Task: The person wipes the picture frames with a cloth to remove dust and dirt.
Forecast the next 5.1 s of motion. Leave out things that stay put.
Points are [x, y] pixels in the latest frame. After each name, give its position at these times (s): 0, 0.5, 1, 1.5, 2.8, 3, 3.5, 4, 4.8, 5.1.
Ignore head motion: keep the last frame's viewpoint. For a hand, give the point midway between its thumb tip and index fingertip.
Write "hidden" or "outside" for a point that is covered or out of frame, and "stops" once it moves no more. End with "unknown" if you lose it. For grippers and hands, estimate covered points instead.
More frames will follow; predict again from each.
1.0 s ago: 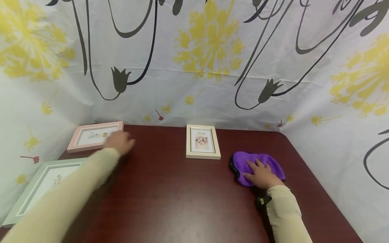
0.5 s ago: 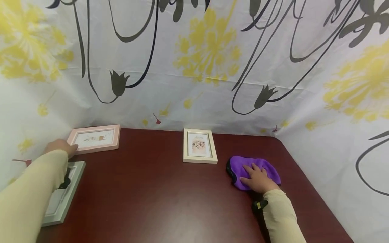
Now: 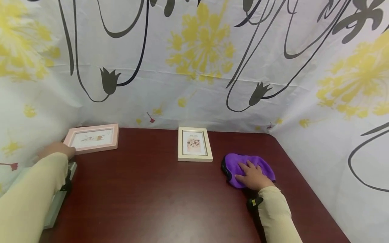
pink picture frame: [91, 138] [134, 148] [153, 180] [174, 202] stops
purple cloth: [247, 169] [247, 169] [247, 169] [247, 169] [183, 188] [183, 189] [184, 194] [185, 189] [187, 186] [189, 189]
left hand: [69, 151] [112, 151] [134, 167] [160, 182] [161, 189] stops
right hand: [241, 170] [240, 170] [240, 170] [239, 169] [183, 194] [182, 194] [187, 200] [187, 194] [187, 188] [190, 191]

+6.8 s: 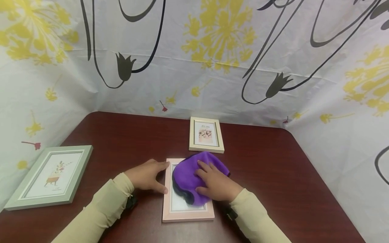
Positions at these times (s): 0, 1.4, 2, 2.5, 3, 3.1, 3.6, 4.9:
right hand: [199, 181] [199, 186] [200, 189] [202, 179] stops

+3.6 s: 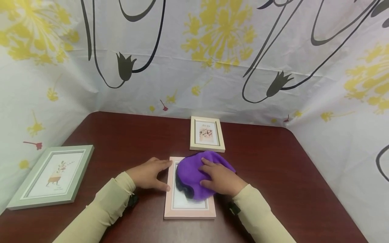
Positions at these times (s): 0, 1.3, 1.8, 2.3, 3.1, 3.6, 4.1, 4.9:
pink picture frame: [190, 187] [190, 187] [190, 187] [190, 187] [189, 187] [187, 186] [182, 184] [182, 183]
purple cloth: [203, 175] [205, 176] [203, 176] [197, 178] [191, 201] [205, 188] [192, 196] [185, 202]
left hand: [175, 175] [175, 174] [175, 175] [175, 175] [175, 174] [172, 173] [168, 170] [169, 170]
right hand: [203, 176] [205, 178] [203, 179] [197, 182] [195, 207] [201, 196] [183, 199] [177, 212]

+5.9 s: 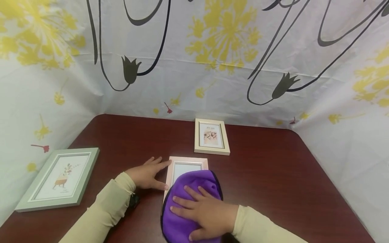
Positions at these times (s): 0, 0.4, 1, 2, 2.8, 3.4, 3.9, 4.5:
pink picture frame: [187, 186] [187, 186] [188, 185] [188, 188] [189, 189] [170, 185] [165, 176] [166, 169]
purple cloth: [192, 207] [212, 203] [206, 183] [196, 183] [214, 184] [255, 165] [255, 167] [259, 167]
right hand: [183, 223] [203, 205] [198, 180] [186, 184] [210, 182] [250, 164] [250, 169] [252, 169]

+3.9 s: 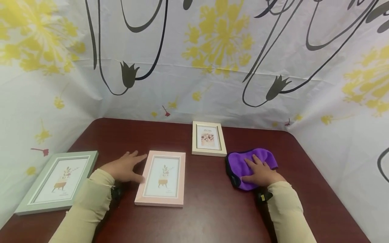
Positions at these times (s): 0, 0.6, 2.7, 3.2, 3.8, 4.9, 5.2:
pink picture frame: [163, 177] [163, 171] [174, 136] stops
pale green picture frame: [60, 181] [60, 181] [100, 177] [165, 201] [187, 192] [187, 184] [187, 185]
purple cloth: [250, 167] [255, 168] [255, 167] [255, 166] [254, 166] [205, 170] [205, 174]
left hand: [149, 169] [149, 172] [85, 171] [158, 179] [174, 178] stops
right hand: [246, 169] [248, 169] [248, 167] [247, 167] [246, 166] [198, 180] [198, 187]

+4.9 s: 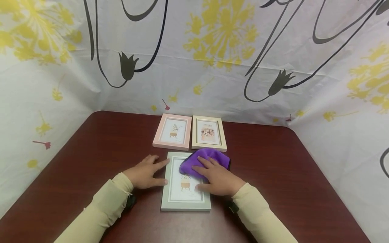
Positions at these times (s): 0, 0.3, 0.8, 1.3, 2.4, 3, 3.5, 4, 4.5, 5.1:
purple cloth: [205, 165] [205, 170] [207, 176] [206, 166] [192, 174] [191, 185] [190, 195] [193, 173] [195, 182] [195, 178]
right hand: [198, 176] [198, 183] [201, 189] [199, 174] [193, 173] [193, 189] [193, 198] [195, 175] [197, 185] [197, 181]

